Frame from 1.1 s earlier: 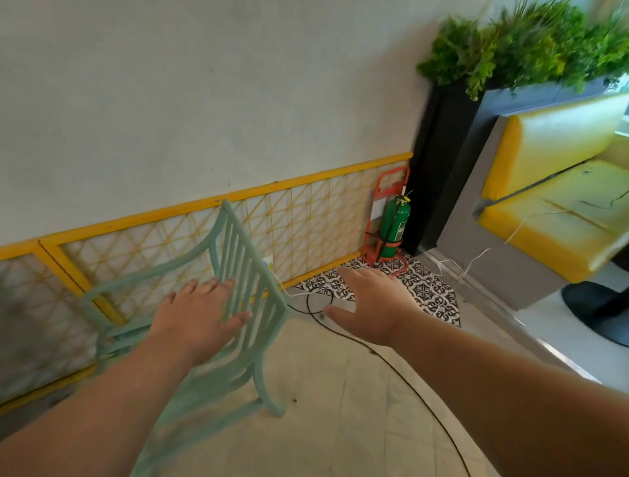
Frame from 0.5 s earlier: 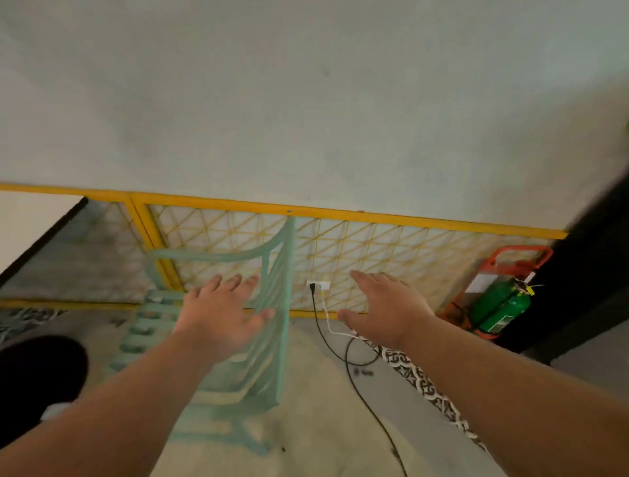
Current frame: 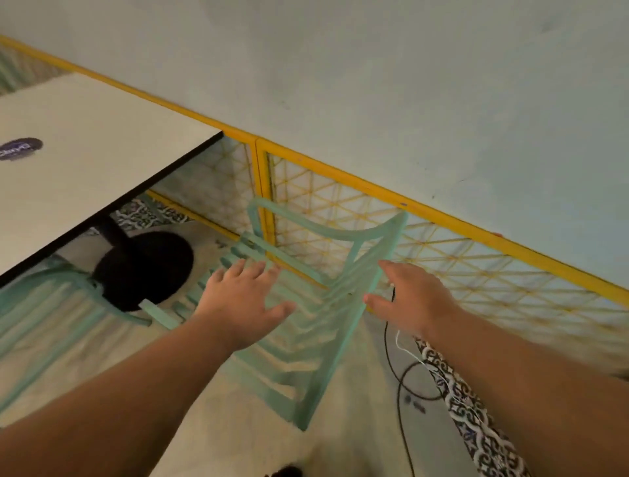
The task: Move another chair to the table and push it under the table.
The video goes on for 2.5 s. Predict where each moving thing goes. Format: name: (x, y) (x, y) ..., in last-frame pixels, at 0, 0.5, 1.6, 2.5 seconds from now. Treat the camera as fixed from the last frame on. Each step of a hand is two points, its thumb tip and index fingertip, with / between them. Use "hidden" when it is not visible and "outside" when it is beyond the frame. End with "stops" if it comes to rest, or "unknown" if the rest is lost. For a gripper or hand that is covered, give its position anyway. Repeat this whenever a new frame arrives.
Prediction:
mint green slatted armchair: (295, 315) (295, 315) (261, 293) (213, 265)
left hand: (296, 300)/(279, 257) (339, 325)/(300, 302) (321, 324)/(298, 351) (245, 276)/(224, 300)
right hand: (362, 294)/(381, 257) (377, 287)/(373, 251) (346, 271)/(361, 251) (272, 230)/(295, 221)

